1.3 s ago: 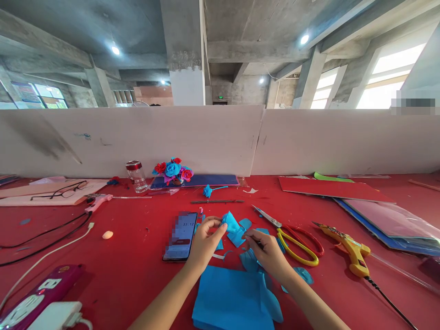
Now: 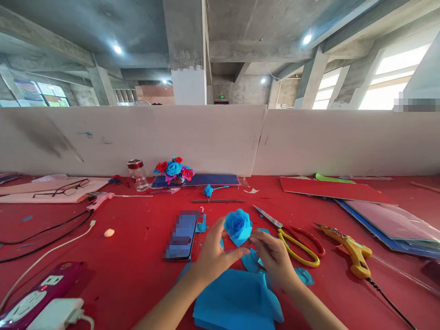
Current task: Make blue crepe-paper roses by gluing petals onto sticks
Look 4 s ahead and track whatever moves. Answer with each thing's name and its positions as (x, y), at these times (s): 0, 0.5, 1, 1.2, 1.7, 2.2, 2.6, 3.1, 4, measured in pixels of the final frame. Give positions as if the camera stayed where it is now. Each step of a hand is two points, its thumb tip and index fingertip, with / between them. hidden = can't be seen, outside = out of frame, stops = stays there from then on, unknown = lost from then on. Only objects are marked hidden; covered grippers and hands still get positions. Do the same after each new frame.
blue crepe-paper rose on a stick: (238, 226) (262, 260) (255, 251) (254, 259) (258, 273) (258, 269) (268, 265) (279, 256) (231, 198)
left hand: (246, 245)/(238, 224) (245, 246)/(252, 240) (241, 243)/(247, 233) (243, 245)/(249, 245) (242, 246)/(250, 244) (243, 250)/(250, 245) (245, 247)/(251, 256) (250, 246)/(249, 253) (230, 223)/(236, 225)
right hand: (251, 238)/(245, 244) (248, 249)/(248, 262) (250, 244)/(254, 266) (250, 245)/(246, 265) (245, 251)/(239, 256) (248, 248)/(240, 255) (245, 253)/(254, 267) (246, 250)/(253, 251) (225, 219)/(226, 225)

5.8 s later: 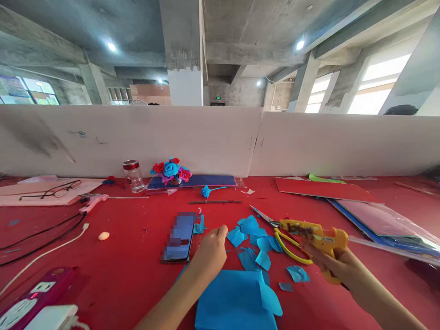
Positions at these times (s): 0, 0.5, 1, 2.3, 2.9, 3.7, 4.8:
blue crepe-paper rose on a stick: (250, 225) (251, 227) (251, 229) (252, 231) (252, 229) (252, 228) (258, 220)
yellow hot glue gun: (322, 240) (292, 242) (289, 239) (291, 239) (290, 239) (289, 242) (329, 229)
left hand: (218, 239)/(227, 238) (225, 239)/(229, 238) (220, 243)/(229, 238) (219, 244)/(230, 237) (218, 245)/(231, 236) (217, 244)/(230, 234) (228, 232)/(233, 239)
right hand: (306, 243)/(314, 253) (280, 249)/(281, 247) (281, 249)/(283, 248) (283, 250)/(287, 254) (282, 250)/(286, 254) (278, 251)/(284, 256) (305, 229)/(313, 243)

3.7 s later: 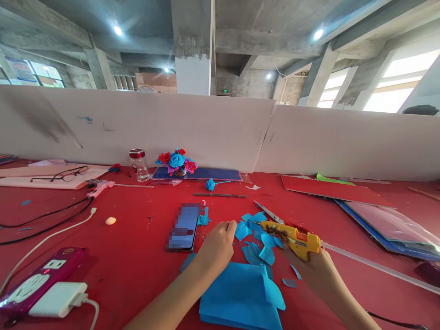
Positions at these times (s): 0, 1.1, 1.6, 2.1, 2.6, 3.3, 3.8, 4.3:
blue crepe-paper rose on a stick: (258, 223) (265, 216) (252, 240) (242, 234) (233, 200) (243, 205) stops
yellow hot glue gun: (298, 239) (343, 230) (344, 226) (342, 228) (328, 243) (292, 226) (294, 230) (296, 233)
left hand: (222, 236)/(235, 228) (234, 226)/(239, 233) (243, 232)/(242, 238) (243, 231)/(244, 240) (245, 229)/(242, 233) (251, 236)/(246, 241) stops
right hand: (284, 248)/(289, 253) (315, 228)/(323, 242) (331, 226)/(332, 231) (331, 223)/(335, 236) (300, 242)/(297, 238) (279, 232)/(283, 238) (281, 236)/(285, 242) (283, 241)/(285, 246)

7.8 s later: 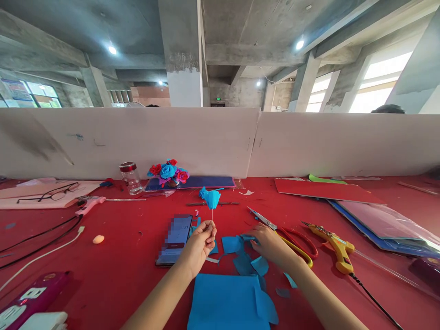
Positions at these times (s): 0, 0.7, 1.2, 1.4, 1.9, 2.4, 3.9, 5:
blue crepe-paper rose on a stick: (212, 199) (216, 201) (228, 206) (232, 208) (234, 209) (236, 210) (239, 212) (235, 210)
blue crepe-paper petal: (249, 238) (260, 243) (245, 215) (243, 214) (241, 211) (242, 212) (244, 214) hidden
left hand: (217, 224)/(214, 228) (220, 227)/(217, 229) (226, 236)/(223, 235) (229, 238)/(226, 237) (231, 238)/(229, 239) (230, 240)/(229, 240) (233, 243)/(233, 247) (232, 243)/(229, 248)
right hand: (255, 241)/(246, 238) (255, 246)/(245, 244) (242, 214)/(246, 219) (241, 215)/(239, 218) (239, 214)/(243, 216) (246, 212)/(247, 216) (247, 213)/(251, 218) (247, 225)/(240, 221)

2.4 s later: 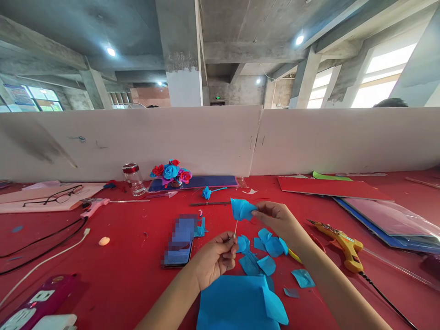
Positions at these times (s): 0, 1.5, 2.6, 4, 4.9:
blue crepe-paper rose on a stick: (241, 209) (244, 211) (240, 210) (230, 241) (236, 240)
right hand: (251, 211)/(252, 215) (253, 212)/(257, 218) (254, 225)/(246, 220) (240, 243)/(229, 245) (271, 241)/(265, 243)

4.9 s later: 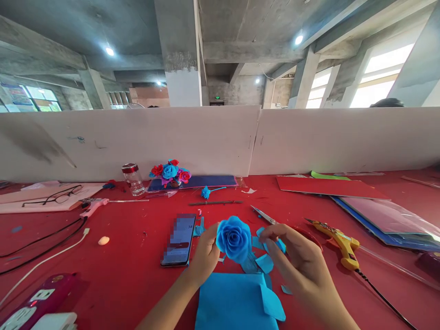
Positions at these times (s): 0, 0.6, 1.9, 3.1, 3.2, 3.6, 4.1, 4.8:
blue crepe-paper rose on a stick: (234, 238) (239, 243) (221, 223) (204, 196) (206, 196) stops
left hand: (230, 236)/(233, 245) (225, 233)/(230, 239) (216, 226)/(219, 232) (207, 216)/(211, 221) stops
right hand: (268, 239)/(262, 241) (255, 250)/(248, 242) (268, 238)/(265, 246) (255, 237)/(249, 240) (247, 248)/(240, 247) (241, 247)/(237, 252) (229, 253)/(231, 252) (233, 249)/(232, 253)

